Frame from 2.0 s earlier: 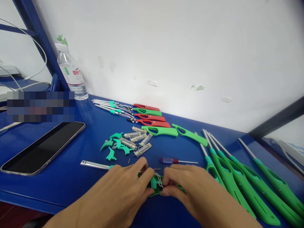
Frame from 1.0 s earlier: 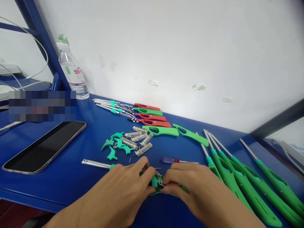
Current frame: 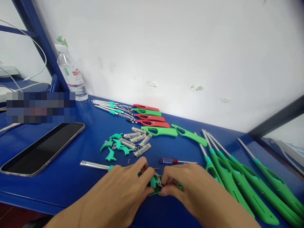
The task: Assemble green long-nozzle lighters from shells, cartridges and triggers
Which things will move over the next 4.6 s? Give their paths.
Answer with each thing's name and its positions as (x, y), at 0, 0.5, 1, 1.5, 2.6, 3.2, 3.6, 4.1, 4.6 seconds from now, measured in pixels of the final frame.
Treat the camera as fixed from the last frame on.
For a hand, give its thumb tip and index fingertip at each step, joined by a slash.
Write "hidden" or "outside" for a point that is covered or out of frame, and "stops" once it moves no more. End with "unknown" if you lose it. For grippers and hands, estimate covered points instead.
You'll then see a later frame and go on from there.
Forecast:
left hand: (142, 186)/(150, 185) (143, 186)/(150, 189) (144, 185)/(150, 188) (143, 183)/(152, 183) (134, 180)/(146, 182) (134, 180)/(146, 183) (132, 180)/(146, 183) (137, 182)/(146, 181) (138, 182)/(146, 183)

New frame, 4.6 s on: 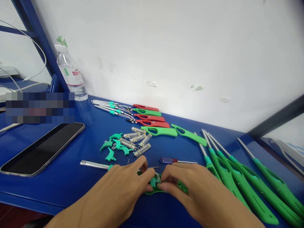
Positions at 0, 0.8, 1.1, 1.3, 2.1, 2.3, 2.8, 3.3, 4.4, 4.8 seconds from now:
left hand: (138, 182)/(146, 183) (137, 182)/(147, 182) (138, 185)/(149, 186) (140, 186)/(149, 186) (138, 184)/(149, 186) (138, 185)/(148, 187) (138, 184)/(148, 186) (137, 183)/(148, 185) (136, 185)/(149, 190) (136, 184)/(148, 189)

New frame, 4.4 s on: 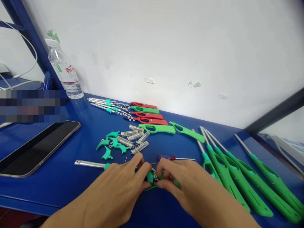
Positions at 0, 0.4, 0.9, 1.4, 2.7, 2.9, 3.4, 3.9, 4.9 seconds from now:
left hand: (134, 183)/(147, 187) (134, 182)/(146, 186) (134, 182)/(145, 185) (136, 181)/(146, 185) (136, 181)/(146, 185) (135, 180)/(147, 184) (140, 178)/(147, 180) (140, 177)/(147, 180) (129, 179)/(146, 181)
right hand: (161, 181)/(160, 187) (160, 181)/(159, 186) (161, 182)/(160, 186) (162, 182)/(161, 186) (161, 181)/(163, 187) (160, 183)/(162, 189) (163, 180)/(163, 188) (163, 176)/(162, 186) (162, 179)/(167, 186)

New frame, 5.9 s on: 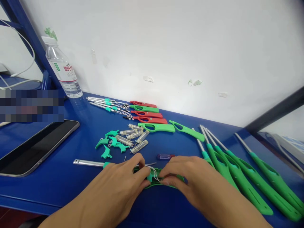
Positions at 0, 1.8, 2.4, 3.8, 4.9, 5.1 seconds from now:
left hand: (139, 177)/(147, 181) (136, 178)/(149, 175) (136, 180)/(147, 178) (141, 177)/(145, 183) stops

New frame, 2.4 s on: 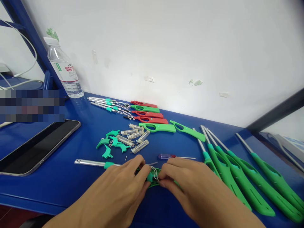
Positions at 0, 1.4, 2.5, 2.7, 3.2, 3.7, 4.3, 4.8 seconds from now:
left hand: (137, 180)/(148, 178) (142, 176)/(146, 183) (141, 177)/(147, 183) (141, 177)/(147, 183) (140, 179)/(146, 185) (141, 178)/(146, 187) (141, 178)/(147, 182) (141, 178)/(148, 182)
right hand: (164, 180)/(162, 189) (163, 176)/(160, 184) (160, 177)/(163, 185) (160, 177)/(163, 185) (160, 176)/(162, 186) (159, 178)/(162, 189) stops

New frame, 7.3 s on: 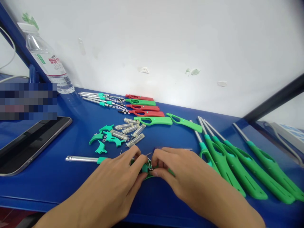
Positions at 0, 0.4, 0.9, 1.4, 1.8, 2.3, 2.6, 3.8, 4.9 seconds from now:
left hand: (140, 168)/(144, 173) (135, 172)/(144, 175) (126, 173)/(144, 175) (142, 172)/(147, 167) (133, 172)/(144, 174) (132, 172)/(144, 175) (131, 173)/(144, 174) (113, 141)/(121, 144) (123, 163)/(133, 167)
right hand: (155, 169)/(157, 175) (155, 169)/(157, 177) (157, 167)/(156, 178) (159, 172)/(159, 179) (160, 170)/(157, 180) (162, 166)/(157, 179) (163, 166)/(157, 178) (165, 150)/(154, 149) (154, 159)/(147, 159)

